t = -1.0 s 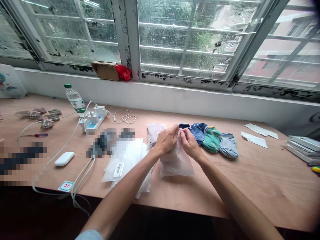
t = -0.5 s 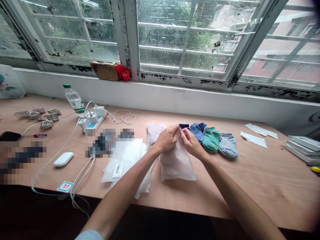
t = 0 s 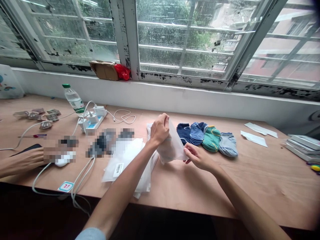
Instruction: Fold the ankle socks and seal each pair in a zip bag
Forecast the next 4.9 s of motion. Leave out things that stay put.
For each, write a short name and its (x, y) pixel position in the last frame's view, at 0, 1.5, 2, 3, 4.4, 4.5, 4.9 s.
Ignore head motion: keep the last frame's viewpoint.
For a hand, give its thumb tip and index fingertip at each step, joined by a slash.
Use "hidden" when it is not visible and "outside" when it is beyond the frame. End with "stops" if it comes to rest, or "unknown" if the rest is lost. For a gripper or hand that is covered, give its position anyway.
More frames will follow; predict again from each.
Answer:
frosted zip bag with peach socks: (171, 144) (161, 135) (163, 133) stops
navy ankle socks: (183, 133) (183, 133) (182, 134) (171, 162) stops
left hand: (167, 117)/(169, 122) (147, 148)/(145, 149) (163, 153)/(160, 156) (177, 151)/(175, 149) (170, 147)/(170, 147) (170, 148)/(170, 148) (173, 149)/(175, 150)
right hand: (183, 149)/(186, 155) (167, 140)/(166, 143) (181, 144)/(179, 138) (179, 157)/(177, 152) (183, 153)/(181, 158) (183, 153)/(181, 158) (183, 152)/(180, 147)

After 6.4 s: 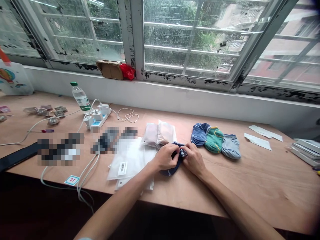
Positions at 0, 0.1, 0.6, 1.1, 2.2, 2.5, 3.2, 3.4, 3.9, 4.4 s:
left hand: (177, 155)/(180, 155) (177, 155)/(179, 154) (174, 148)/(174, 148) (179, 153)/(180, 154) (173, 148)/(175, 146) (174, 148)/(176, 144) (173, 148)/(176, 143) (176, 150)/(180, 145) (174, 147)/(172, 148) (174, 148)/(173, 149)
right hand: (186, 155)/(179, 149) (186, 154)/(181, 151) (187, 154)/(182, 153) (186, 154)/(180, 148) (186, 155)/(179, 152) (186, 155)/(178, 146) (185, 155)/(178, 147) (185, 155)/(179, 142) (185, 155)/(181, 152) (184, 156)/(179, 151)

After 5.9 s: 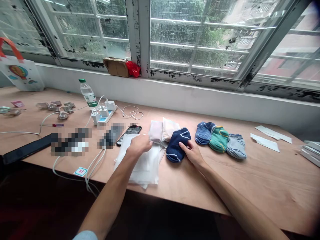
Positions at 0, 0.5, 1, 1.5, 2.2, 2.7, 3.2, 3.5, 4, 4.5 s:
navy ankle socks: (178, 145) (175, 142) (176, 140) (186, 137) (193, 140) (193, 140) (189, 142) (191, 138) (190, 140) (187, 141)
frosted zip bag with barcode label: (135, 157) (146, 162) (153, 168) (163, 133) (170, 134) stops
left hand: (153, 142)/(148, 145) (155, 148)/(153, 151) (160, 145)/(155, 149) (174, 134)/(171, 139) (181, 138)/(178, 143) (182, 141)/(180, 144) (183, 140)/(180, 142) (182, 140)/(179, 142) (183, 140)/(179, 143) (183, 137)/(181, 137)
right hand: (180, 143)/(178, 141) (176, 144)/(175, 137) (177, 143)/(176, 136) (188, 138)/(188, 133) (184, 143)/(186, 136) (184, 143)/(185, 137) (176, 153)/(178, 144) (182, 147)/(182, 140) (183, 144)/(182, 140) (189, 139)/(189, 137)

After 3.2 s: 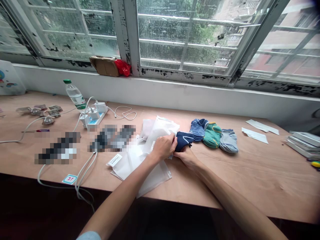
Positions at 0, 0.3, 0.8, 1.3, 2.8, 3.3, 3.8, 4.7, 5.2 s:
navy ankle socks: (183, 141) (184, 136) (183, 139) (181, 140) (167, 142) (168, 142) (169, 141) (168, 141) (173, 140)
frosted zip bag with barcode label: (163, 132) (163, 131) (162, 133) (162, 132) (171, 135) (172, 137) (174, 135) (173, 135) (179, 137)
left hand: (176, 139)/(174, 141) (175, 139)/(173, 141) (176, 139)/(173, 142) (177, 135)/(174, 136) (187, 147)/(184, 149) (188, 149)/(185, 152) (189, 148)/(185, 151) (188, 145)/(186, 147) (195, 151)/(192, 153)
right hand: (171, 152)/(172, 143) (176, 146)/(176, 139) (176, 143)/(176, 138) (182, 138)/(183, 136) (177, 143)/(180, 144) unknown

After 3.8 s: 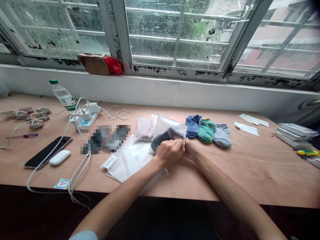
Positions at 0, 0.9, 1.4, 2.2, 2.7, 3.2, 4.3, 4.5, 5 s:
navy ankle socks: (164, 139) (163, 139) (168, 138) (178, 144) (177, 144) (171, 139) (173, 152) (173, 150) (175, 150)
frosted zip bag with barcode label: (168, 133) (167, 133) (173, 135) (180, 143) (179, 143) (171, 137) (176, 149) (176, 147) (178, 147)
left hand: (183, 145)/(180, 148) (182, 142)/(181, 144) (189, 148)/(186, 150) (173, 127)/(172, 126) (175, 127)/(174, 130) (167, 122)/(169, 126) (181, 122)/(179, 119) (183, 121)/(182, 123) (186, 123)/(184, 124)
right hand: (176, 140)/(177, 141) (174, 141)/(178, 142) (176, 138)/(177, 143) (178, 130)/(175, 128) (178, 129)/(176, 129) (173, 145)/(171, 137) (180, 130)/(179, 134) (182, 129)/(182, 135) (187, 124)/(185, 128)

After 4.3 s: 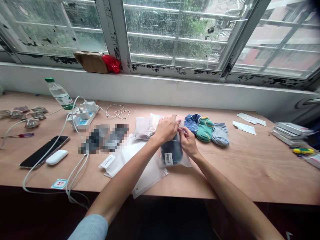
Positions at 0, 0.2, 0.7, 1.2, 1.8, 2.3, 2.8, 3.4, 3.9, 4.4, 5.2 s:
navy ankle socks: (171, 151) (171, 149) (174, 148) (169, 141) (162, 131) (170, 129) (170, 129) (165, 129) (165, 125) stops
frosted zip bag with barcode label: (174, 148) (175, 146) (180, 144) (172, 135) (166, 125) (173, 127) (171, 129) (165, 129) (167, 125) (166, 120) (166, 120)
blue striped ankle socks: (191, 123) (191, 123) (191, 123) (191, 123) (191, 123) (191, 123) (191, 123) (191, 123) (191, 123) (193, 121) (176, 122)
empty frosted zip bag: (150, 173) (150, 173) (150, 173) (150, 173) (150, 173) (150, 173) (150, 173) (148, 171) (151, 158) (156, 156) (156, 156)
left hand: (180, 121)/(177, 118) (181, 120)/(181, 122) (184, 122)/(183, 123) (175, 111)/(174, 113) (164, 102)/(163, 103) (156, 108)/(152, 109) (151, 127)/(151, 129) (157, 145)/(151, 147) (158, 139)/(156, 140) (160, 135)/(157, 138) (166, 126)/(168, 134)
right hand: (179, 129)/(177, 133) (181, 128)/(180, 134) (185, 123)/(183, 127) (181, 130)/(181, 136) (178, 137)/(178, 141) (182, 134)/(182, 136) (178, 136)/(184, 130) (172, 138)/(173, 141) (172, 137)/(172, 137) (182, 135)/(181, 128) (178, 138)/(176, 132)

